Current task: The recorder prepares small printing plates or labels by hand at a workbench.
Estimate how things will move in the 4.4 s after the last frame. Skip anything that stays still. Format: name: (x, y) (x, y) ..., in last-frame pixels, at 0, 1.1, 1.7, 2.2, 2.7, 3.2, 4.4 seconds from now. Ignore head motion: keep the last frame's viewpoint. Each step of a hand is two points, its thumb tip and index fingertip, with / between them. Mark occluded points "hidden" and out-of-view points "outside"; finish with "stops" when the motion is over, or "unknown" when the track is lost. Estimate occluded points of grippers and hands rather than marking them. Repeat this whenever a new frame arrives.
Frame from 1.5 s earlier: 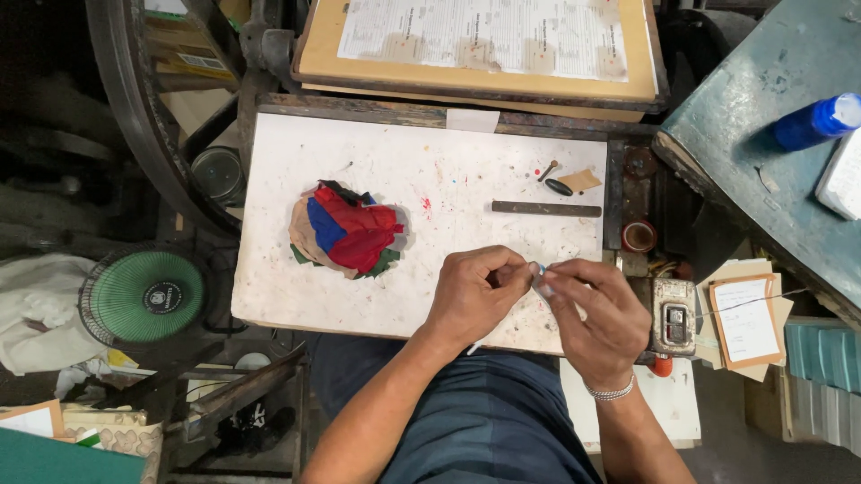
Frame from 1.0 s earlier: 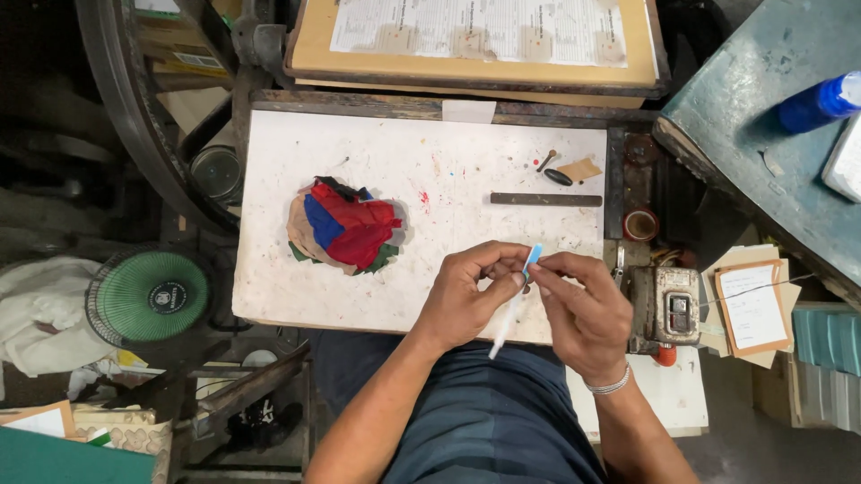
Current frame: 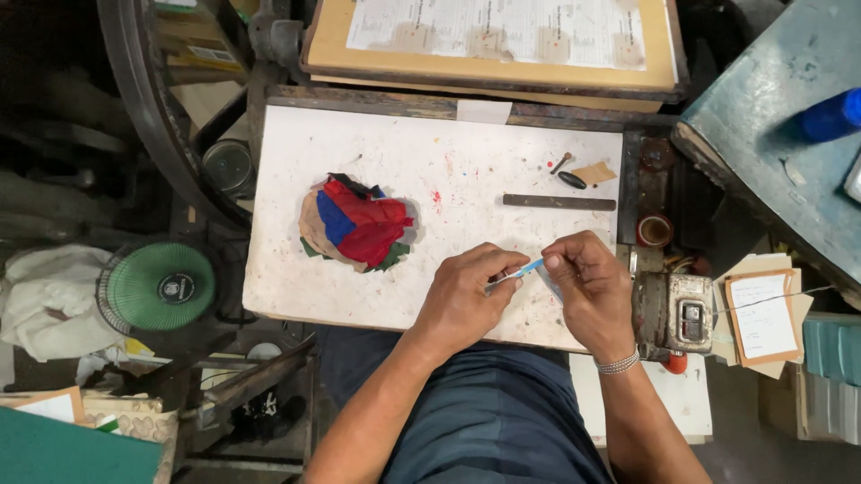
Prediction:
thin blue and white strip: (521, 270) (532, 259) (538, 250) (535, 249) (526, 253) (536, 251) (537, 252)
green-handled knife: (552, 284) hidden (579, 309) (568, 289) (560, 281) (553, 281) (553, 278)
left hand: (519, 281)/(526, 259) (512, 267)/(520, 264) (521, 248)/(523, 250) (521, 253)/(519, 256) (522, 295)/(524, 253) (524, 265)/(523, 266) (532, 251)/(528, 253)
right hand: (548, 256)/(549, 255) (532, 267)/(533, 265) (561, 323)/(584, 298) (567, 294)/(570, 293) (560, 282)/(560, 251) (555, 285)/(550, 249) (555, 278)/(549, 252)

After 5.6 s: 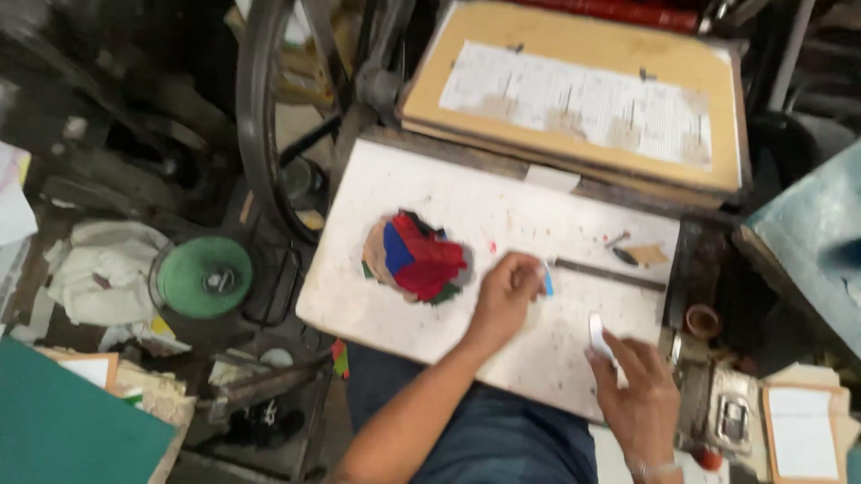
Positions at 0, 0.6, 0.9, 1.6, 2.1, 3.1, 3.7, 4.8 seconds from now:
thin blue and white strip: (548, 281) (522, 288) (469, 173) (445, 86) (449, 78) (524, 296) (516, 306) (528, 314)
left hand: (543, 274)/(542, 271) (510, 282)/(509, 275) (451, 175)/(453, 171) (423, 68)/(421, 68) (433, 68)/(433, 71) (510, 298)/(517, 285) (514, 308)/(517, 311) (524, 326)/(522, 327)
right hand: (596, 357)/(612, 337) (534, 296)/(534, 297) (515, 308)/(512, 304) (501, 351)/(505, 342) (496, 329)/(499, 327) (538, 314)/(527, 317) (532, 334)/(525, 325) (524, 335)/(527, 343)

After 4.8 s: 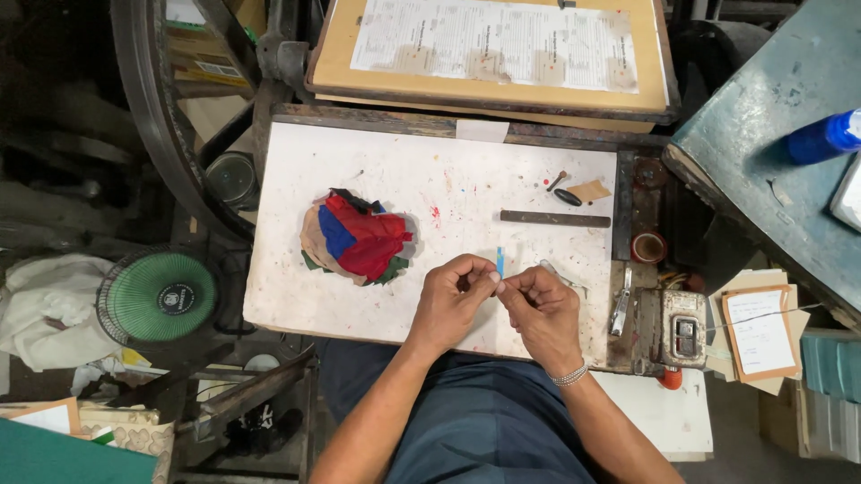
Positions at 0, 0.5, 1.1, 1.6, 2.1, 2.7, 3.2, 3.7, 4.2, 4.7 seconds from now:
thin blue and white strip: (500, 263) (495, 264) (518, 278) (492, 271) (481, 273) (478, 271) (476, 271) (487, 268) (512, 265) (505, 265)
left hand: (497, 275)/(497, 277) (494, 277)/(491, 273) (513, 285)/(512, 280) (485, 277)/(487, 274) (473, 273)/(474, 270) (472, 273)/(472, 270) (464, 272)/(467, 270) (475, 269)/(471, 266) (499, 265)/(501, 258) (497, 267)/(500, 261)
right hand: (500, 284)/(504, 292) (491, 297)/(503, 291) (535, 278)/(543, 252) (639, 237)/(667, 216) (812, 137)/(846, 108) (807, 144)/(836, 116) (845, 142)/outside outside (537, 308)/(533, 267) (512, 295)/(506, 268)

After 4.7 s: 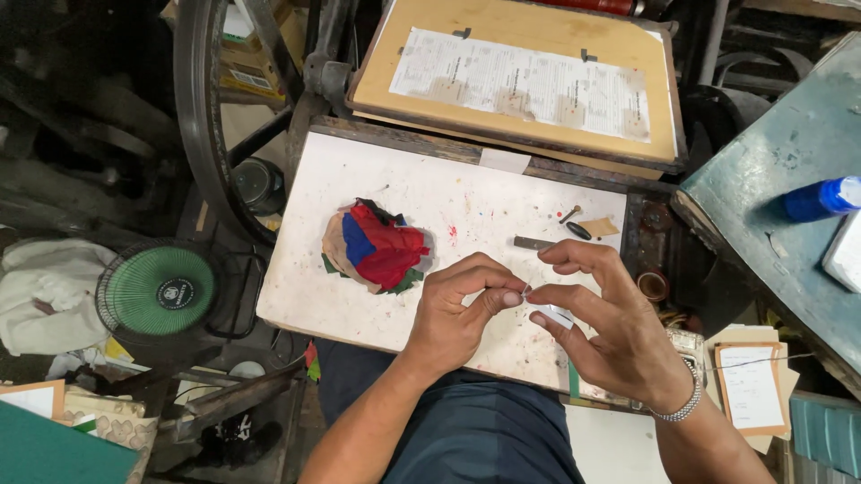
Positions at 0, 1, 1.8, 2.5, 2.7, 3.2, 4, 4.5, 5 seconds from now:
left hand: (520, 295)/(523, 290) (523, 295)/(527, 281) (524, 293)/(522, 283) (522, 288)/(517, 279) (520, 288)/(515, 279) (519, 284)/(512, 276) (515, 285)/(508, 277) (506, 283)/(501, 279) (507, 287)/(503, 288)
right hand: (534, 324)/(532, 297) (526, 315)/(532, 299) (525, 315)/(533, 299) (539, 310)/(547, 298) (546, 308)/(558, 297) (541, 303)/(547, 287) (551, 298)/(557, 287) (565, 287)/(577, 258) (523, 291)/(540, 242)

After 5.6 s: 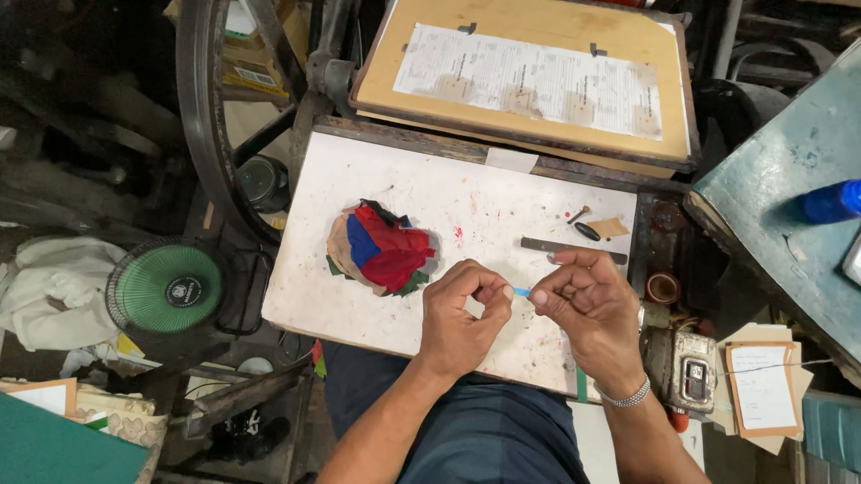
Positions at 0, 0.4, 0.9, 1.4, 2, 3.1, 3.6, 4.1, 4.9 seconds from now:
thin blue and white strip: (522, 292) (508, 275) (513, 297) (518, 297) (513, 292) (516, 299) (518, 305) (515, 294) (523, 306)
left hand: (508, 291)/(501, 291) (517, 285)/(520, 270) (498, 301)/(503, 298) (512, 303)/(509, 300) (505, 297)/(505, 294) (500, 303)/(500, 303) (505, 309)/(503, 311) (496, 302)/(493, 304) (517, 311)/(514, 310)
right hand: (535, 297)/(549, 261) (528, 292)/(543, 265) (524, 295)/(548, 260) (527, 298)/(564, 277) (519, 294)/(545, 262) (535, 302)/(561, 260) (530, 307)/(553, 268) (538, 302)/(562, 254) (530, 311)/(560, 277)

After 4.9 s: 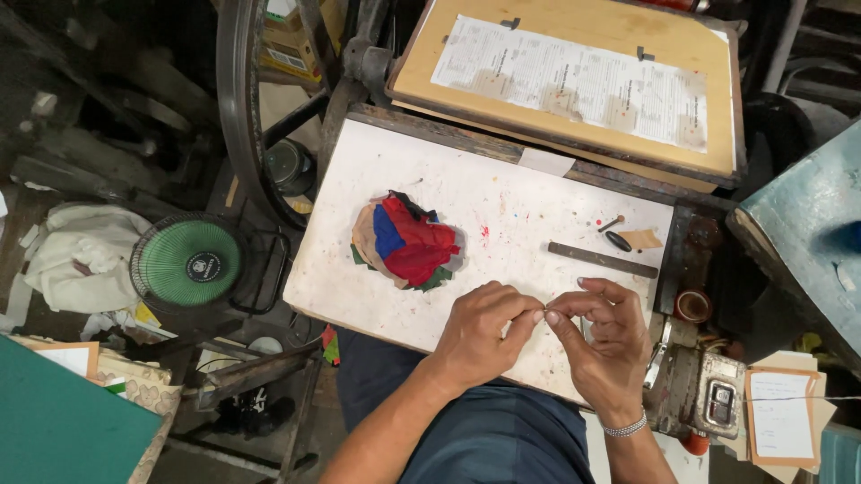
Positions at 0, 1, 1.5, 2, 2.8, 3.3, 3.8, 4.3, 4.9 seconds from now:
thin blue and white strip: (545, 309) (544, 310) (541, 319) (538, 312) (536, 313) (534, 319) (539, 313) (533, 316) (521, 291)
left hand: (539, 314)/(535, 313) (529, 318)/(532, 306) (533, 324)/(536, 315) (526, 315)/(529, 304) (530, 315)/(529, 312) (527, 319)/(528, 300) (526, 313)/(527, 308) (531, 323)/(533, 310) (507, 294)/(508, 285)
right hand: (551, 315)/(584, 282) (558, 314)/(592, 273) (555, 317)/(590, 292) (550, 318)/(581, 270) (549, 314)/(576, 281) (541, 321)/(566, 287) (554, 315)/(595, 291) (552, 315)/(581, 299) (609, 326)/(624, 312)

